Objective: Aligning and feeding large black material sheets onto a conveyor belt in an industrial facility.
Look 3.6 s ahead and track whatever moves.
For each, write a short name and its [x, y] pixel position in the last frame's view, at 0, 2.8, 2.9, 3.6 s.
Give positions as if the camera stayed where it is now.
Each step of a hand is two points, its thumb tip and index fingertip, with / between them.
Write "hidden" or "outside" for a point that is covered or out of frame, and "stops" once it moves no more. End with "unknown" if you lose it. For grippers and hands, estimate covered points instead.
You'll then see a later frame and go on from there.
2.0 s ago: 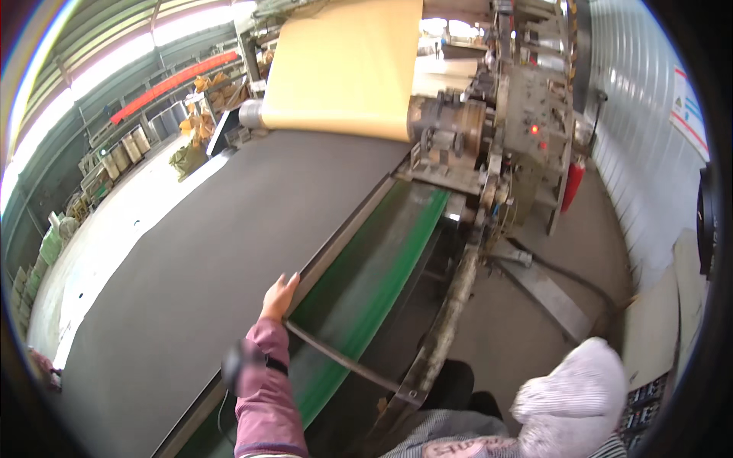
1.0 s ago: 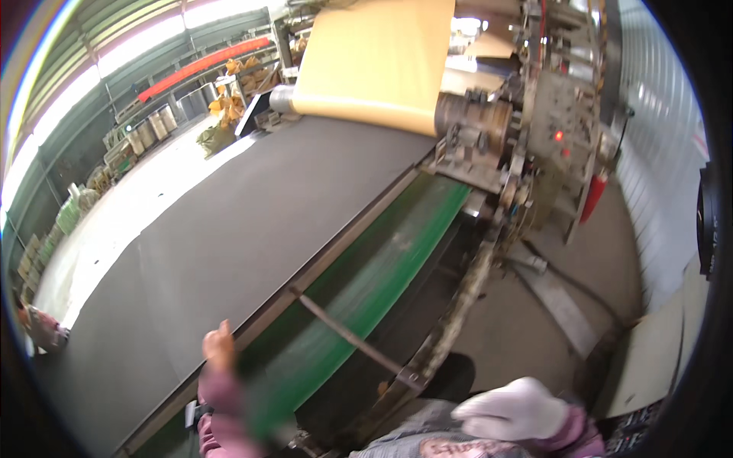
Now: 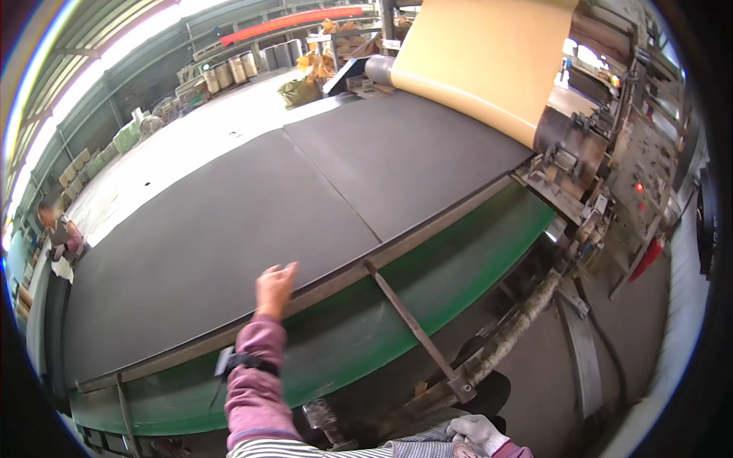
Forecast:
large black sheet: [200, 246] [374, 165] [379, 165] [411, 159]
left hand: [290, 270]/[287, 271] [286, 274]/[279, 288] [252, 286]/[246, 301] [370, 251]/[353, 261]

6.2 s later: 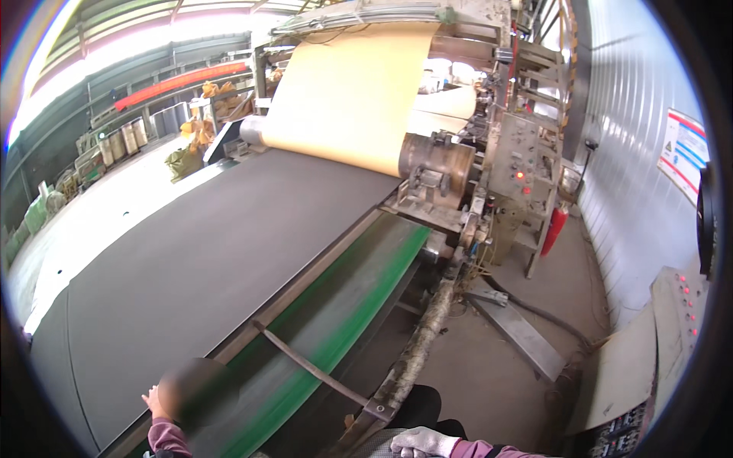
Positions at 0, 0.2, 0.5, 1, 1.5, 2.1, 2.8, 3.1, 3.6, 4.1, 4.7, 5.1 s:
large black sheet: [218, 252] [211, 249] [219, 249] [218, 258] [331, 171] [331, 171] [331, 171] [331, 171] hidden hidden hidden hidden
large black sheet: [52, 366] [52, 366] [52, 366] [52, 366] [96, 339] [127, 306] [184, 270] [215, 249] [215, 254] [162, 302] [202, 268] [325, 172]
large black sheet: hidden hidden hidden hidden hidden hidden hidden hidden [48, 363] [48, 363] [48, 363] [77, 369]
left hand: [167, 386]/[164, 378] [172, 386]/[171, 377] [215, 352]/[203, 356] [216, 332]/[208, 324] [167, 373]/[164, 384] [150, 377]/[152, 386] [202, 363]/[193, 372] [243, 323]/[229, 335] [259, 309]/[246, 297] [187, 372]/[179, 376] [248, 317]/[239, 315] [160, 382]/[152, 377]

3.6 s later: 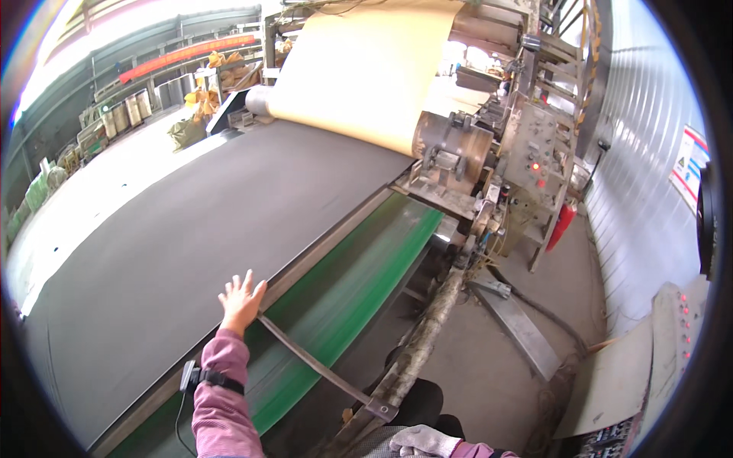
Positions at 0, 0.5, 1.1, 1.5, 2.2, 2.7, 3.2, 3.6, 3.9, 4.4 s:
large black sheet: [212, 235] [152, 289] [200, 247] [340, 145] [340, 145] [340, 145] [340, 145] [340, 145] hidden hidden
large black sheet: hidden hidden hidden [69, 359] [98, 324] [157, 275] [183, 250] [208, 237] [222, 227] [179, 266]
left hand: [260, 292]/[246, 278] [182, 358]/[174, 361] [248, 300]/[239, 298] [155, 367]/[146, 362] [202, 303]/[205, 305] [135, 381]/[136, 394] [214, 338]/[201, 343] [269, 284]/[252, 296] [282, 273]/[269, 262] [173, 356]/[168, 351]

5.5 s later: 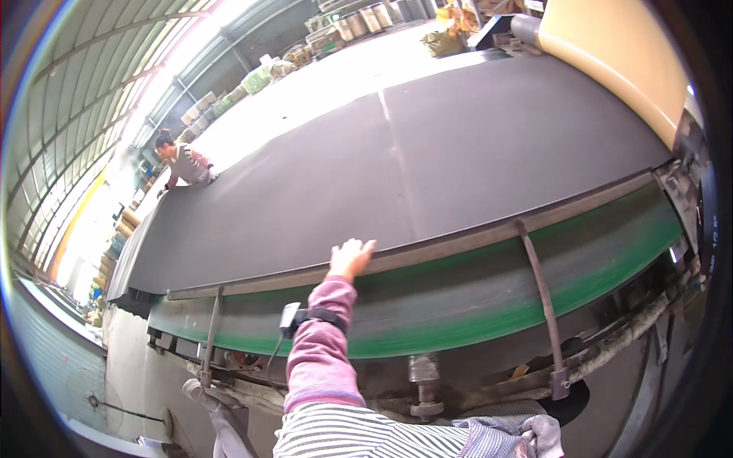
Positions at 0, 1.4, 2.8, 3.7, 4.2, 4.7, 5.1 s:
large black sheet: [275, 200] [451, 146] [518, 124] [514, 138] [600, 107] stops
large black sheet: hidden hidden [249, 173] [249, 173] [331, 168] [402, 148] [418, 149]
left hand: [369, 248]/[369, 240] [374, 239]/[363, 251] [383, 241]/[387, 227] [407, 229]/[397, 237] [487, 221]/[472, 221] [367, 212]/[356, 223] [376, 230]/[364, 238]

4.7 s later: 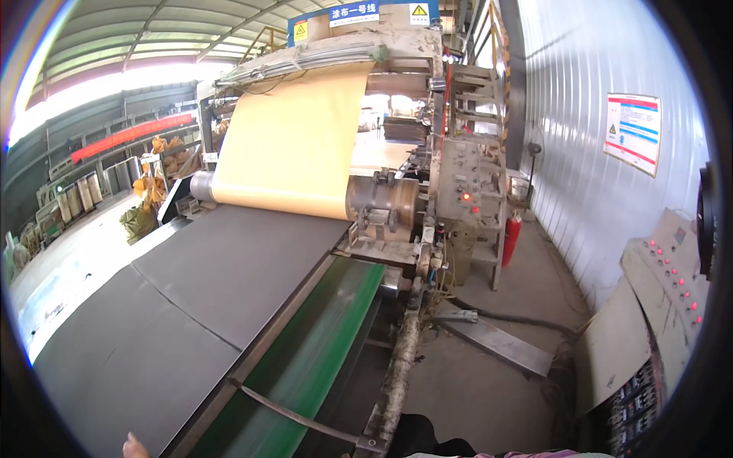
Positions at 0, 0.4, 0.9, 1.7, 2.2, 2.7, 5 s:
large black sheet: [120, 361] [131, 357] [168, 363] [186, 323] [188, 310] [172, 328] hidden
left hand: [131, 432]/[132, 444] [147, 445]/[146, 455] unknown

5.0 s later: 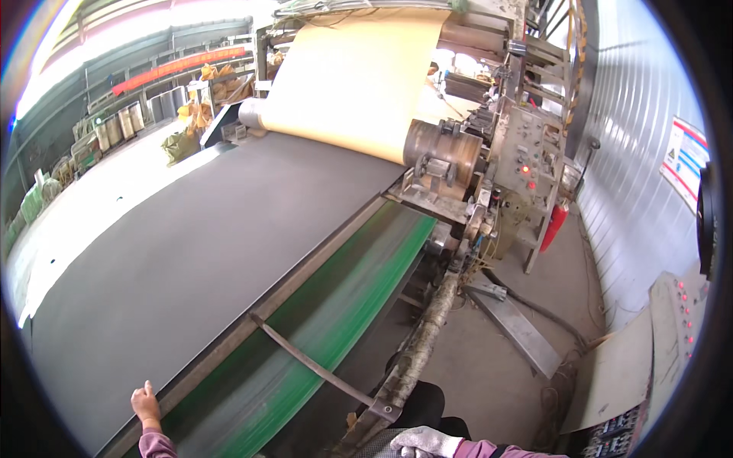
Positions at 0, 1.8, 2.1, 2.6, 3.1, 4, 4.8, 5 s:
large black sheet: [195, 252] [221, 239] [250, 222] [258, 216] [277, 200] [277, 200] hidden hidden
large black sheet: hidden [80, 349] [80, 349] [80, 349] [128, 310] [178, 255] [205, 249] [200, 250]
left hand: [143, 382]/[146, 397] [220, 325]/[220, 315] [178, 350]/[174, 365] [245, 303]/[237, 311] [143, 382]/[139, 395] [159, 374]/[158, 387] [239, 316]/[230, 313] [174, 362]/[167, 362]

